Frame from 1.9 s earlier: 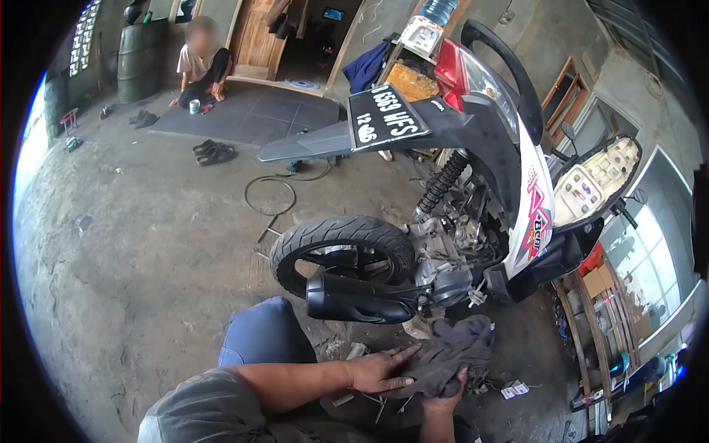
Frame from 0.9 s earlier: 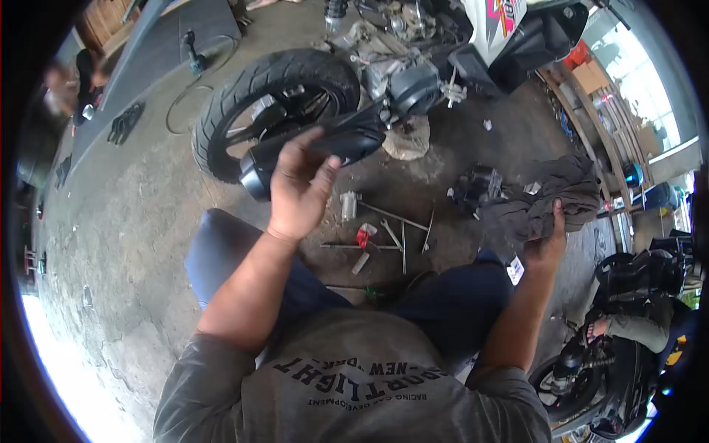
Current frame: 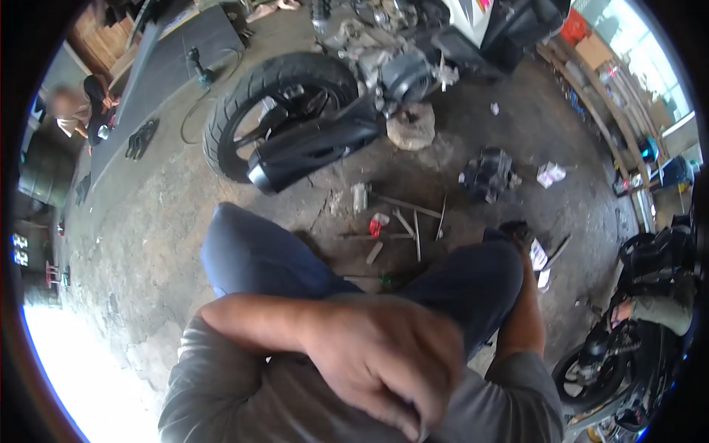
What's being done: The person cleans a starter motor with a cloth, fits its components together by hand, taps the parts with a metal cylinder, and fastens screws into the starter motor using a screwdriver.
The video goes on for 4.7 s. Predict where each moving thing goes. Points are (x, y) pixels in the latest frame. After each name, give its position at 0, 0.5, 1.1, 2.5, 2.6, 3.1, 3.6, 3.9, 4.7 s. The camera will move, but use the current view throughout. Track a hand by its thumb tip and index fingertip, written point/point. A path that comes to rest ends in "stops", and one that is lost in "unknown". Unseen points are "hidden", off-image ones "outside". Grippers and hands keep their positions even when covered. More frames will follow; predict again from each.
dark grey cloth: (514, 233) (515, 235) (516, 231) hidden hidden (478, 245) stops
left hand: (383, 440)/(418, 435) outside/(414, 429) (371, 367)/(377, 340) (254, 177)/(262, 155) (267, 146)/(277, 123) (274, 93)/(274, 91) (281, 103)/(281, 95) (296, 105)/(298, 94) (320, 107)/(322, 95)
right hand: (520, 231)/(515, 232) (521, 237)/(518, 238) (525, 242)/(518, 244) (527, 216)/(525, 194) (500, 221)/(495, 197) (354, 301)/(363, 306) (353, 301)/(360, 306) (358, 250)/(364, 254) (379, 220)/(385, 221)

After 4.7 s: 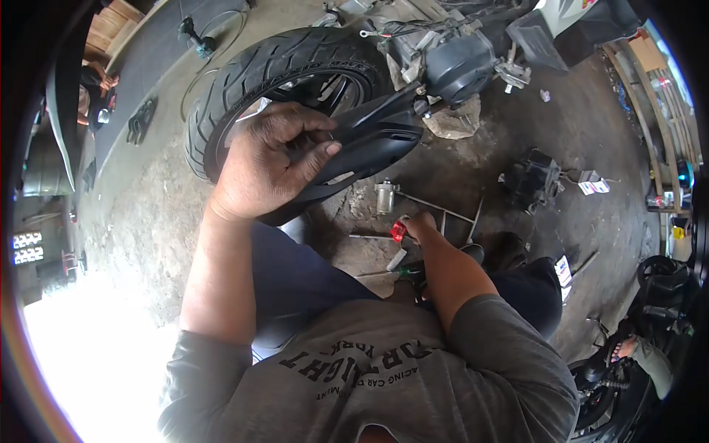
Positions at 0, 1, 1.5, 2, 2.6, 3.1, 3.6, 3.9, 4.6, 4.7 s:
silver starter motor: (384, 197) (384, 197) (386, 194) (421, 207) (474, 182) (425, 169) (305, 101) (305, 103) (369, 103) (375, 93)
small red plastic packet: (399, 230) (471, 173) stops
black starter cable with ring terminal: (379, 33) (379, 33) (379, 33) (379, 33) hidden hidden (393, 25) (374, 32) (406, 33) (410, 31)
left hand: (328, 147)/(331, 128) (343, 140)/(344, 117) (343, 132)/(344, 110) (357, 163)/(363, 132) (478, 223)/(452, 137) (435, 150)/(416, 126) (266, 60)/(307, 61) (272, 65)/(300, 62) (364, 49)/(383, 41) (369, 42)/(390, 37)
right hand: (405, 221)/(412, 222) (448, 177)/(451, 188) (378, 202)/(389, 205) (431, 225)/(431, 204) (440, 220)/(463, 187) (427, 206)/(452, 170) (359, 18)/outside (355, 41)/(362, 14) (421, 41)/(415, 24) (417, 38)/(410, 22)

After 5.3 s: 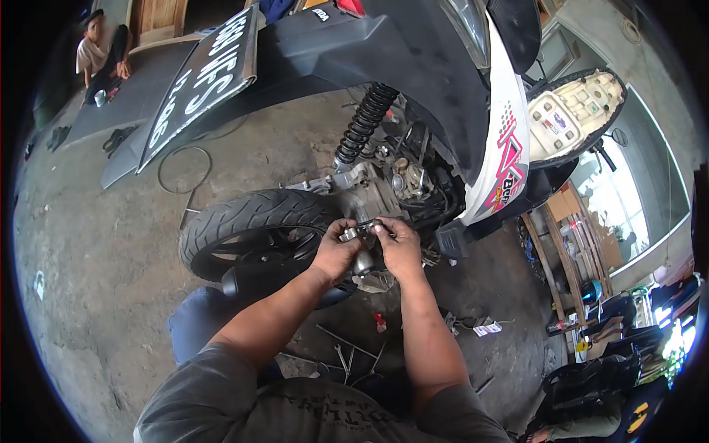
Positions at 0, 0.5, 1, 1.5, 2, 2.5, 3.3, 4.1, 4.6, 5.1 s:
right hand: (379, 232)/(378, 222) (374, 230)/(374, 225) (373, 227)/(373, 225) (369, 228)/(372, 221) (398, 308)/(394, 302) (373, 282)/(372, 281) (364, 254)/(361, 255) (383, 305)/(382, 303) (386, 273)/(388, 263) (365, 187)/(365, 173)

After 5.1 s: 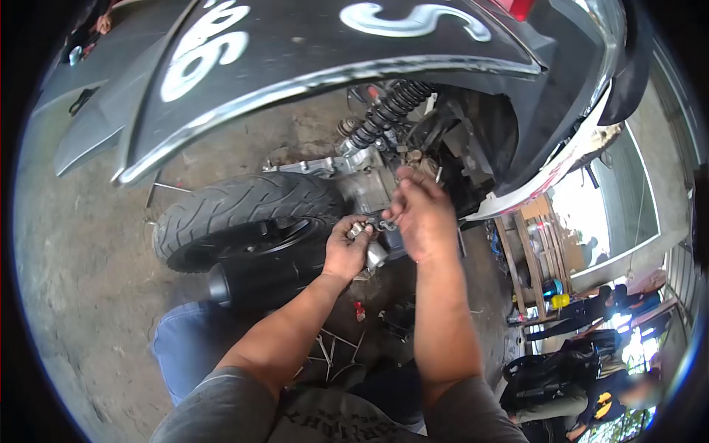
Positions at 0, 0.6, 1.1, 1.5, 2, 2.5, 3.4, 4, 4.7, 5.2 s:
right hand: (403, 185)/(401, 168) (399, 249)/(397, 239) (392, 245)/(393, 236) (393, 238)/(394, 229) (393, 234)/(395, 231) (391, 226)/(390, 222) (390, 230)/(388, 219) stops

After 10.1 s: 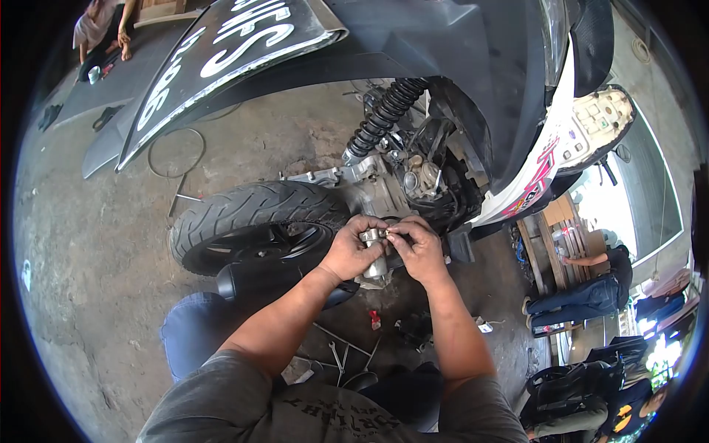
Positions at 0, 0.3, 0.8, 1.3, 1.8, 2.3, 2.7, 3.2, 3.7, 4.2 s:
silver starter motor: (374, 255) (375, 253) (372, 241) (373, 243) (377, 245) (376, 243) (377, 249) (374, 242) (358, 248) (344, 239)
left hand: (382, 245)/(383, 229) (382, 243)/(382, 227) (380, 246)/(382, 230) (376, 246)/(375, 233) (378, 248)/(382, 233) (379, 248)/(382, 234) (377, 251)/(381, 236) (381, 241)/(381, 230) (370, 232)/(370, 220) (357, 219)/(358, 207)
right hand: (392, 239)/(392, 231) (394, 240)/(393, 232) (401, 242)/(399, 232) (394, 240)/(393, 231) (400, 238)/(394, 233) (397, 236)/(393, 233) (397, 243)/(395, 238) (396, 238)/(394, 226) (390, 248)/(389, 235) (379, 247)/(381, 234)

